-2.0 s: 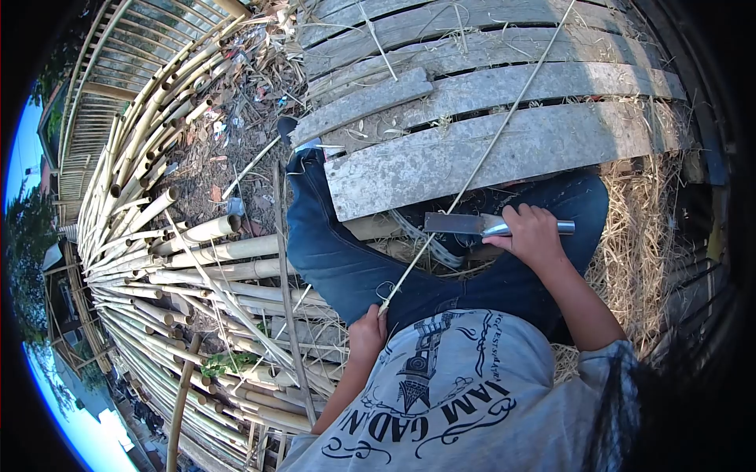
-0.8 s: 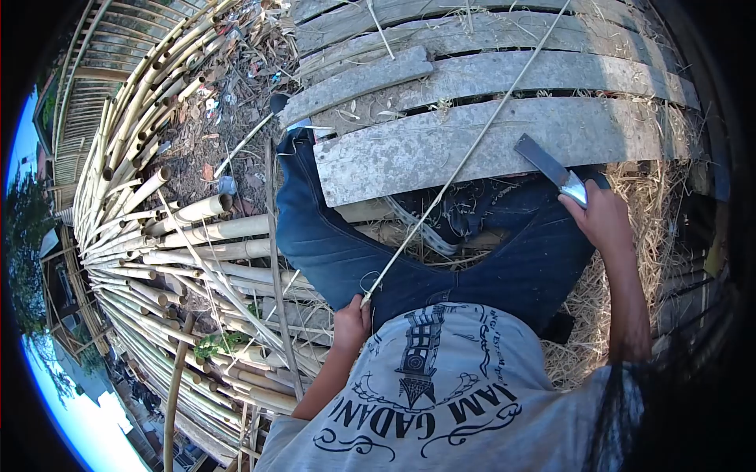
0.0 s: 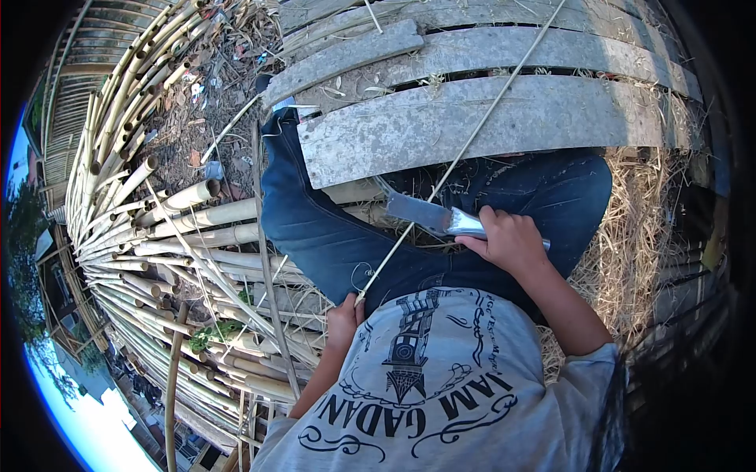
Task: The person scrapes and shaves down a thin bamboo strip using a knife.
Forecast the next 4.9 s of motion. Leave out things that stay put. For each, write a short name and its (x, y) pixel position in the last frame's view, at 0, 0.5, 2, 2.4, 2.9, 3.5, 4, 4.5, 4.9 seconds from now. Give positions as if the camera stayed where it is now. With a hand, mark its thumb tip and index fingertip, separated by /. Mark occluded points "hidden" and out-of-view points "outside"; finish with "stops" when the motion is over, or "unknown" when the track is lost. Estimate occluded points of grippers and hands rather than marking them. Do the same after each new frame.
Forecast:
metal knife with shiny handle: (458, 222) (478, 208) (532, 184) (547, 172) (570, 178) (569, 171) (530, 202) (591, 153) (613, 144)
long thin bamboo strip: (471, 138) (471, 135) (476, 144) (499, 152) (515, 165) (515, 160) (514, 155) (527, 154) (530, 163)
left hand: (361, 299)/(356, 304) (362, 296)/(356, 302) (342, 315)/(338, 318) (346, 313)/(343, 313) (351, 310)/(348, 309) stops
right hand: (460, 241)/(492, 226) (473, 228)/(506, 222) (526, 206)/(555, 209) (542, 189)/(576, 188) (565, 193)/(598, 192) (554, 187)/(582, 197) (532, 220)/(562, 214) (582, 176)/(609, 183) (597, 164)/(623, 171)

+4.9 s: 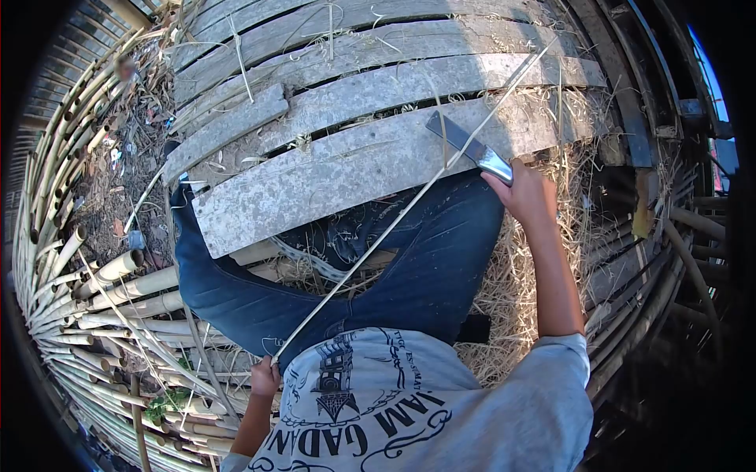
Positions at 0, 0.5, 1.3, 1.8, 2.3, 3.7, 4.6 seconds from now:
metal knife with shiny handle: (490, 162) (481, 159) (449, 217) (536, 134) (561, 113) (593, 95) (602, 93)
long thin bamboo strip: (422, 194) (423, 186) (430, 178) (432, 187) (434, 179) (439, 179) (425, 171)
left hand: (273, 363)/(272, 360) (271, 364)/(270, 362) (273, 365)/(271, 363) (274, 365)/(272, 360) (274, 368)/(272, 366) (276, 363)/(272, 361) (282, 354)/(275, 345)
right hand: (474, 186)/(507, 184) (483, 176)/(510, 176) (459, 229)/(486, 202) (538, 148)/(557, 159) (530, 166)/(553, 156) (573, 106)/(594, 117) (600, 106)/(613, 118)

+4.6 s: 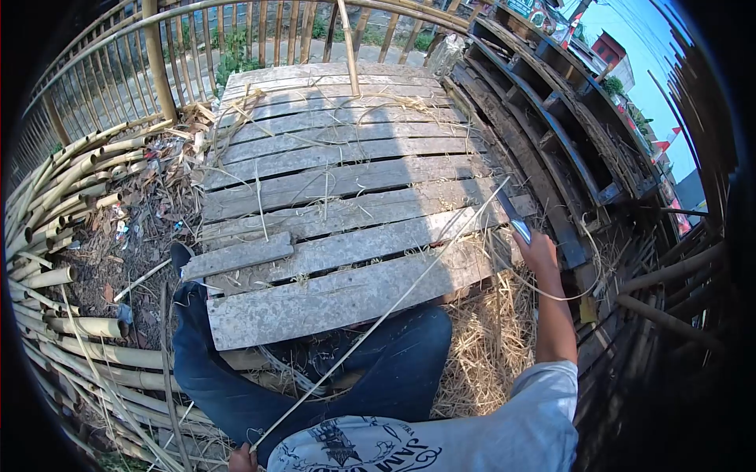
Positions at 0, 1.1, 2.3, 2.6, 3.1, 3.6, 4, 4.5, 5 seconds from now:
metal knife with shiny handle: (517, 224) (490, 280) (471, 313) (498, 281) (422, 313) (391, 311) (374, 334) (387, 326) (349, 372)
long thin bamboo strip: (390, 309) (395, 312) (370, 309) (362, 316) (350, 314) (351, 330) (352, 336) (349, 342) (347, 342)
right hand: (515, 235)/(529, 240) (490, 293)/(508, 280) (483, 308)/(467, 323) (495, 290)/(487, 301) (411, 330)/(414, 333) (392, 319)/(392, 332) (376, 339)/(379, 354) (387, 330)/(387, 346) (356, 372)/(360, 386)

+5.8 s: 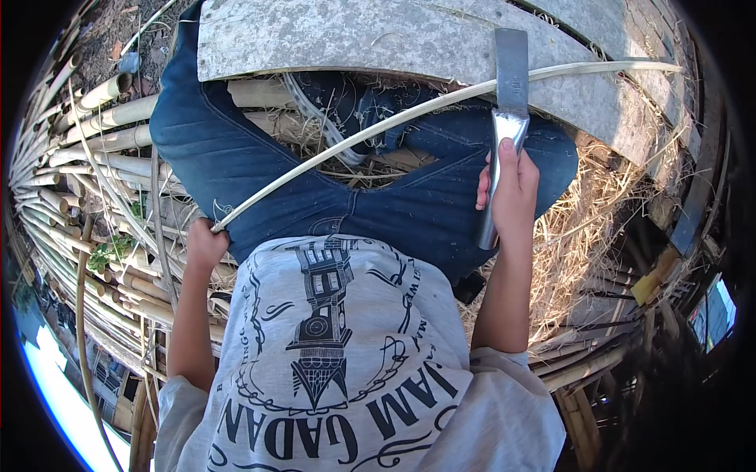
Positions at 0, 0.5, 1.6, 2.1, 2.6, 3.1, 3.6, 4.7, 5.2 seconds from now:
metal knife with shiny handle: (509, 125) (475, 136) (433, 141) (424, 145) (390, 161) (421, 154) (474, 138) (451, 134) (379, 176)
long thin bamboo strip: (423, 109) (419, 104) (407, 104) (405, 103) (413, 98) (424, 89) (433, 84) (440, 84) (457, 76)
left hand: (217, 232)/(211, 226) (219, 231)/(212, 228) (220, 221)/(216, 220) (224, 215)/(220, 215) (222, 213)/(218, 213) (238, 202)/(227, 204) (251, 193)/(241, 198) (277, 189)/(262, 195) (298, 187)/(280, 190)
right hand: (500, 138)/(484, 163) (464, 151)/(454, 176) (426, 156)/(421, 182) (420, 158)/(415, 181) (387, 177)/(386, 195) (422, 166)/(416, 194) (460, 153)/(440, 177) (441, 152)/(430, 169) (389, 186)/(387, 197)

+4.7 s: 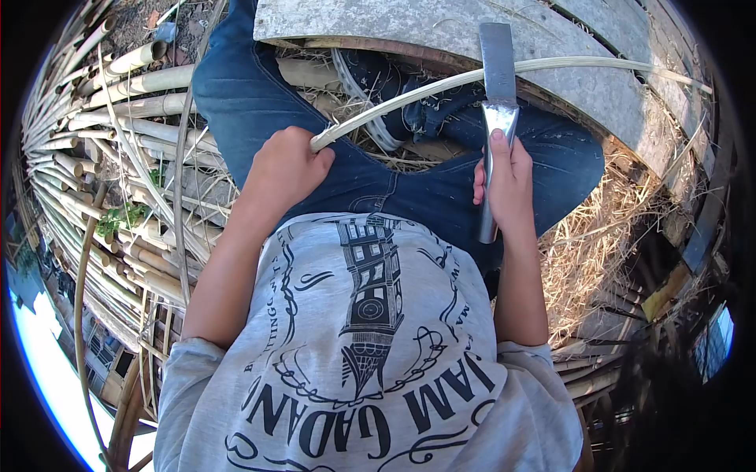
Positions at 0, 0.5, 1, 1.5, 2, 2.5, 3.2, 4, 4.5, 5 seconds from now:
metal knife with shiny handle: (501, 117) (431, 148) (461, 135) (472, 129) (498, 125) (461, 143) (488, 137) (449, 157) (458, 150) (449, 150)
long thin bamboo strip: (491, 72) (508, 66) (500, 66) (510, 59) (507, 63) (506, 66) (497, 69) (489, 76) (492, 72) (489, 67)
left hand: (322, 153)/(304, 158) (346, 152)/(325, 155) (345, 157)/(326, 161) (351, 153)/(327, 160) (356, 156)/(333, 162) (365, 156)/(348, 157) (360, 161)/(334, 179) (359, 160)/(330, 177) (367, 158)/(342, 170) (367, 147)/(345, 156)
right hand: (492, 131)/(477, 149) (442, 157)/(435, 171) (466, 146)/(455, 165) (479, 136)/(466, 159) (482, 140)/(467, 155) (466, 154)/(452, 181) (494, 149)/(480, 171) (462, 163)/(452, 183) (463, 161)/(450, 178) (456, 166)/(443, 186)

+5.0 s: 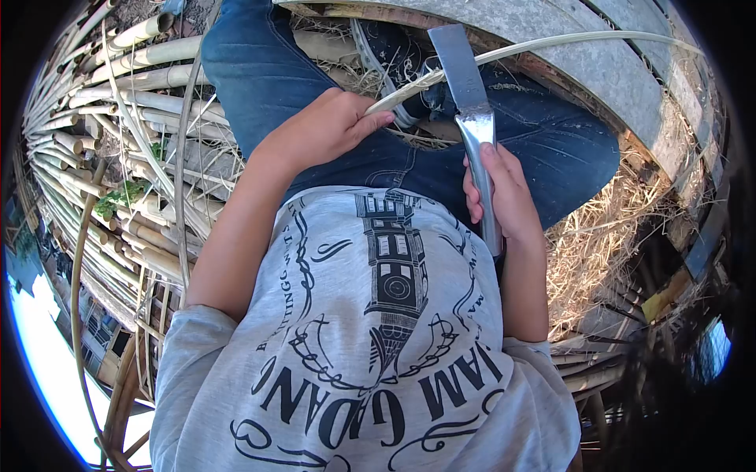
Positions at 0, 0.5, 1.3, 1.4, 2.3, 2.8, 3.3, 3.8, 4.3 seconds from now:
metal knife with shiny handle: (476, 126) (495, 123) (497, 131) (510, 123) (491, 129) (467, 128) (507, 132) (538, 118) (490, 118)
long thin bamboo strip: (521, 47) (522, 48) (529, 46) (526, 46) (526, 49) (541, 58) (533, 66) (527, 63) (525, 41)
left hand: (391, 117)/(364, 126) (390, 122)/(363, 132) (399, 118)/(375, 125) (397, 120)/(373, 127) (399, 123)/(371, 136) (427, 125)/(409, 140) (420, 138)/(397, 156) (405, 140)/(383, 159) (365, 132)/(354, 140)
right hand: (483, 143)/(467, 163) (497, 137)/(479, 153) (512, 140)/(481, 167) (516, 137)/(485, 155) (491, 143)/(476, 163) (469, 167)/(484, 144) (516, 173)/(532, 155) (543, 165)/(557, 152) (484, 145)/(502, 142)

